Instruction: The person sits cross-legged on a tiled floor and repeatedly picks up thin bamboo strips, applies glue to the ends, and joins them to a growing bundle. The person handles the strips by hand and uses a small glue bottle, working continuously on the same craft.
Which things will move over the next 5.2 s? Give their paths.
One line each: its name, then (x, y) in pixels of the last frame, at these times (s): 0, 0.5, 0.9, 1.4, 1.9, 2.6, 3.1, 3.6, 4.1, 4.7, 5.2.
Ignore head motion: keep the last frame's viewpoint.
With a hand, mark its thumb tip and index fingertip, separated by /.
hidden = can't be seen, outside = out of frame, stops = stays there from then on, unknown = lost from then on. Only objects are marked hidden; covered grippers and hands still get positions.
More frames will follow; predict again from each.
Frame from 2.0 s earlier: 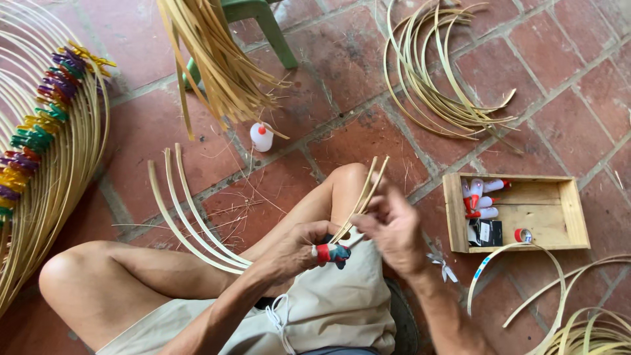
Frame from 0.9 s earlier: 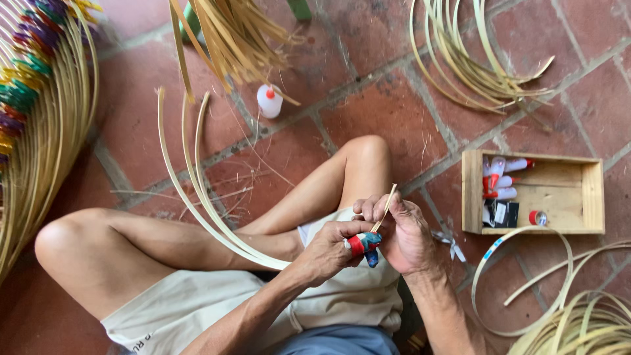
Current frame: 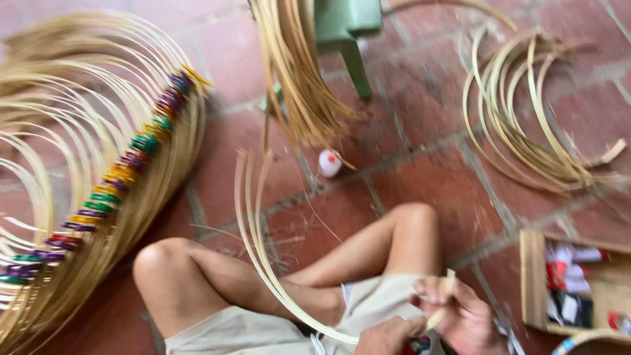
small bunch of curved bamboo strips: (296, 311) (197, 36) outside hidden hidden hidden hidden hidden hidden hidden hidden
small bunch of curved bamboo strips: hidden hidden hidden (457, 159) (493, 96) (513, 149) (272, 258) (287, 275) (304, 288) (294, 287) (298, 302)
left hand: (413, 337)/(422, 325) (310, 173)/(298, 168) (251, 100)/(269, 93) (227, 202)/(234, 190) (246, 240)/(247, 227) (255, 243)/(264, 224) (337, 306)/(343, 290) (369, 285)/(381, 287) (391, 290)/(400, 292) (351, 304)/(376, 302) (405, 305)/(416, 311)
right hand: (450, 280)/(442, 303) (436, 233)/(423, 229) (474, 162)/(512, 140) (457, 163)/(462, 161) (476, 134)/(472, 138) (469, 213)/(466, 215) (348, 251)/(351, 246) (410, 239)/(427, 212) (441, 246)/(458, 213) (454, 244)/(459, 215) (455, 277)/(431, 259)

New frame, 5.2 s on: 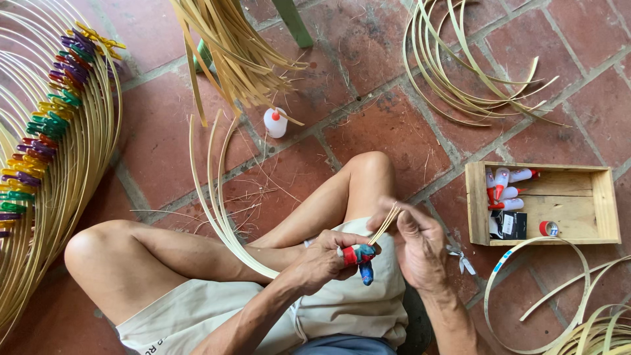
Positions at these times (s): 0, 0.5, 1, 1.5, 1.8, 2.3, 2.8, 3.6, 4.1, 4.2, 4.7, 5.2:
small bunch of curved bamboo strips: (260, 268) (252, 273) (257, 285) (197, 228) outside hidden hidden hidden hidden hidden hidden hidden
small bunch of curved bamboo strips: hidden hidden hidden hidden hidden (410, 106) (466, 12) (232, 246) (245, 257) (247, 256) (255, 256) (256, 257)
left hand: (366, 251)/(377, 255) (375, 306)/(387, 307) (366, 308)/(373, 294) (315, 217)/(312, 209) (213, 80)/(249, 62) (158, 70)/(178, 32) (185, 168)/(184, 134) (294, 244)/(301, 208) (336, 244)/(345, 249) (339, 243)/(345, 248) (350, 240)/(359, 242) (341, 259)/(355, 255)
right hand: (406, 215)/(385, 203) (377, 248)/(377, 280) (382, 233)/(383, 259) (411, 171)/(399, 168) (415, 129)/(426, 121) (416, 116)/(416, 113) (439, 126)/(431, 129) (309, 230)/(311, 223) (355, 207)/(358, 191) (389, 172)/(394, 143) (381, 199)/(389, 171) (386, 188)/(382, 172)

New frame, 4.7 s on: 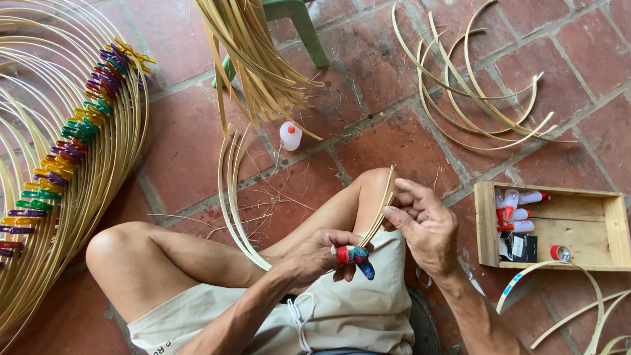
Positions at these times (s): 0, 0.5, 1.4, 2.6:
small bunch of curved bamboo strips: (264, 264) (265, 266) (263, 278) outside
left hand: (359, 253)/(367, 256) (349, 272)/(363, 269) (387, 328)/(396, 324) (218, 61)/(238, 62)
right hand: (391, 214)/(399, 187) (395, 204)/(392, 188) (379, 265)/(386, 295) (413, 114)/(442, 87)

